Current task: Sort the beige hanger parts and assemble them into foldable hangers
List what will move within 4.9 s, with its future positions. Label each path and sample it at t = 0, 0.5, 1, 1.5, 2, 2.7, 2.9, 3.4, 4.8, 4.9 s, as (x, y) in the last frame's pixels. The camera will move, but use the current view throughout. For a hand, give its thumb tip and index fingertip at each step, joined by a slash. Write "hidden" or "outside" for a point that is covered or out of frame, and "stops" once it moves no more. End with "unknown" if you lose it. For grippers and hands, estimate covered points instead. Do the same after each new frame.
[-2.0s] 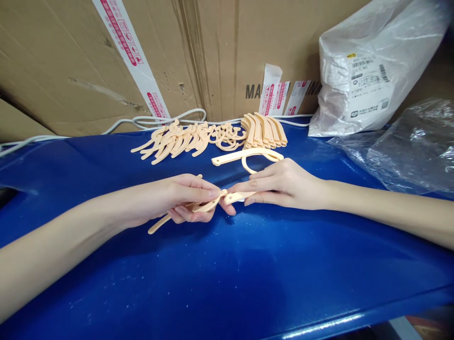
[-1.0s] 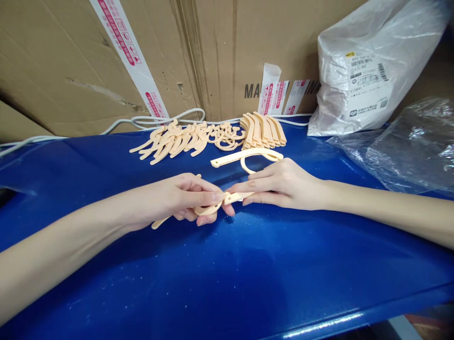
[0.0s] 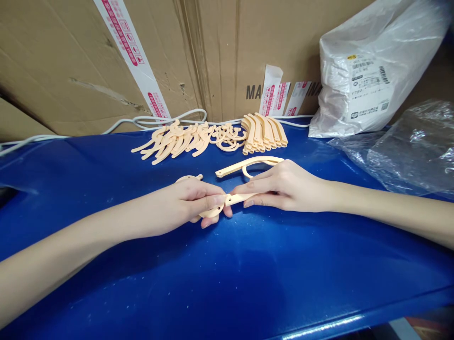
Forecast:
beige folding hanger body with hook: (268, 161) (269, 161) (267, 163) (269, 163) (270, 162) (265, 186) (270, 192) (271, 196) (256, 193) (254, 196)
beige curved hanger extension: (206, 214) (217, 206) (216, 207) (216, 208) (194, 211) (151, 217) (134, 220) (184, 198) (216, 181) (216, 180)
left hand: (234, 200)/(228, 222) (231, 207)/(207, 221) (229, 206)/(207, 218) (227, 207)/(207, 220) (237, 209)/(219, 215) (233, 217)/(211, 224) (236, 231)/(215, 235) (206, 259)/(225, 268) (208, 190)/(204, 199) (209, 191)/(201, 204)
right hand: (247, 205)/(229, 199) (245, 204)/(227, 199) (245, 204)/(226, 199) (246, 203)/(226, 198) (245, 210)/(233, 202) (255, 159)/(249, 172) (252, 164)/(242, 175) (252, 165)/(242, 164) (250, 169)/(244, 170) (248, 173)/(243, 174)

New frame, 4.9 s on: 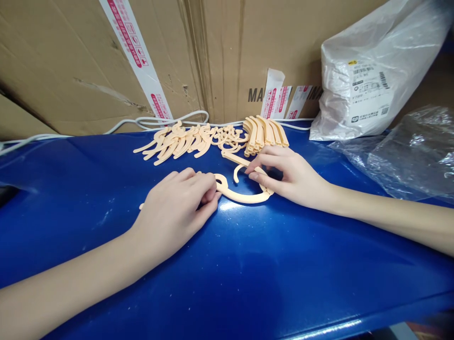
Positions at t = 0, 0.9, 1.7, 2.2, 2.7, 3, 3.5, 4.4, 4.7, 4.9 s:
beige folding hanger body with hook: (258, 197) (227, 224) (213, 217) (212, 214) (230, 216) (205, 184) (217, 173) (222, 187) (218, 189) (218, 190)
beige curved hanger extension: (221, 181) (227, 185) (221, 180) (223, 177) (226, 177) hidden hidden (221, 165) (218, 163) (216, 164)
beige curved hanger extension: (142, 206) (142, 206) (142, 206) (186, 179) (232, 196) (265, 209) (272, 185) (275, 150) (275, 155) (269, 165)
left hand: (214, 193)/(205, 205) (220, 194)/(208, 196) (186, 184)/(201, 169) (191, 176)/(203, 168) unknown
right hand: (251, 175)/(247, 175) (249, 196)/(240, 187) (253, 244)/(229, 206) (253, 239)/(229, 201) (254, 241)/(222, 203) (256, 230)/(227, 210) (254, 210)/(239, 196) (259, 151)/(256, 158) (256, 159)/(247, 161) (260, 158)/(246, 171)

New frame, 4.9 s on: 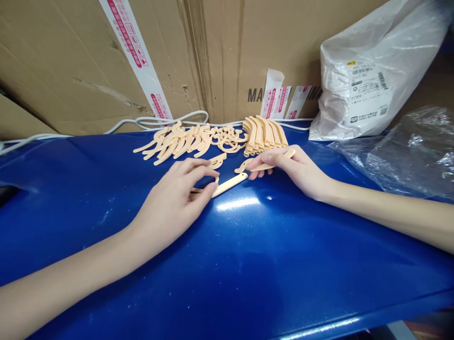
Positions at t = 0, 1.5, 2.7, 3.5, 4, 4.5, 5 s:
beige folding hanger body with hook: (218, 190) (212, 198) (221, 189) (220, 190) (227, 186) stops
beige curved hanger extension: (268, 165) (254, 157) (254, 167) (257, 179) (261, 174) stops
left hand: (218, 184)/(219, 181) (219, 184)/(218, 171) (227, 192)/(212, 201) (228, 192)/(223, 194) (227, 192)/(224, 196) (228, 193)/(236, 189) (230, 193)/(233, 195)
right hand: (260, 158)/(245, 171) (257, 158)/(245, 165) (257, 165)/(250, 168) (246, 187)/(249, 189) (250, 182)/(247, 180) (248, 180)/(257, 186) (247, 182)/(259, 187)

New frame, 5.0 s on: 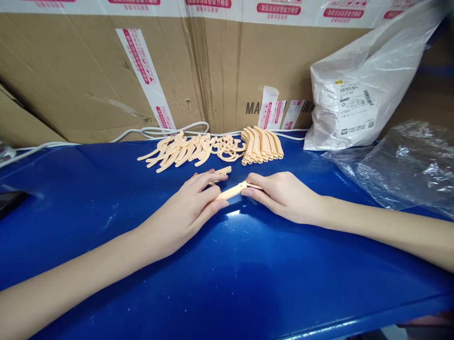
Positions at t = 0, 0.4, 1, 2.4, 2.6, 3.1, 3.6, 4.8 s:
beige folding hanger body with hook: (224, 195) (226, 197) (226, 198) (226, 199) (226, 199) (226, 201) (227, 203) (202, 223)
beige curved hanger extension: (255, 186) (254, 188) (256, 189) (256, 189) (255, 191) (252, 196) hidden (231, 215)
left hand: (226, 202)/(229, 203) (228, 202)/(229, 206) (227, 204)/(236, 199) (226, 204)/(237, 195) (226, 205)/(238, 197) (226, 207)/(237, 198) (226, 208)/(238, 200) (214, 187)/(211, 172)
right hand: (241, 192)/(253, 196) (241, 194)/(252, 196) (241, 196)/(255, 200) (241, 196)/(259, 198) (243, 197)/(256, 198) (248, 201)/(257, 192) (248, 203)/(259, 194) (243, 257)/(247, 239)

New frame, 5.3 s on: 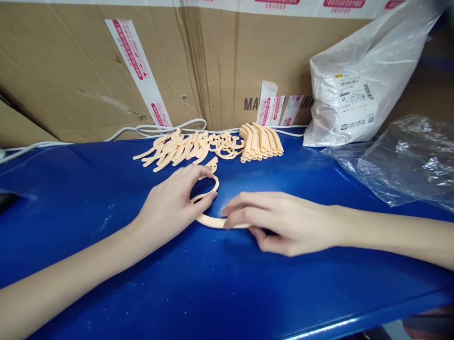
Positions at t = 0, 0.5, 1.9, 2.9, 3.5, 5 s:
beige folding hanger body with hook: (207, 219) (222, 208) (239, 207) (228, 205) (168, 186) (170, 187)
beige curved hanger extension: (214, 167) (219, 175) (217, 194) (205, 212) (142, 191) (144, 189)
beige curved hanger extension: hidden hidden (232, 185) hidden (148, 177) (152, 176)
left hand: (217, 192)/(214, 179) (208, 188)/(222, 184) (218, 210)/(233, 179) (221, 218)/(230, 183) (161, 191)/(172, 169) (159, 193)/(173, 168)
right hand: (255, 229)/(228, 232) (258, 191)/(237, 196) (249, 188)/(242, 188) (246, 205)/(235, 193) (244, 204)/(237, 199) (247, 203)/(238, 199)

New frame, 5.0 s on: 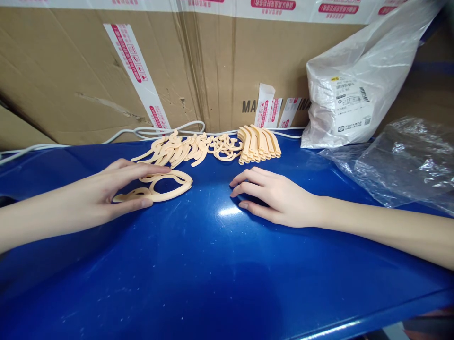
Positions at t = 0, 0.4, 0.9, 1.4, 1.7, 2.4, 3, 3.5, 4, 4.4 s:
beige folding hanger body with hook: (166, 189) (157, 183) stops
beige folded hanger arm pair: hidden hidden (275, 139) (275, 139) (275, 139) (277, 140) (276, 139) (274, 132) (277, 127) (247, 161)
left hand: (154, 196)/(169, 170) (186, 202)/(196, 170) (233, 196)/(234, 182) (229, 193)/(233, 181) stops
right hand: (242, 205)/(234, 201) (242, 204)/(234, 200) (251, 173)/(251, 176) (276, 132)/(280, 128) (274, 135)/(275, 128) (270, 137)/(277, 135) (270, 141)/(275, 136) (280, 133)/(281, 129) (291, 123)/(285, 122) (257, 157)/(247, 151)

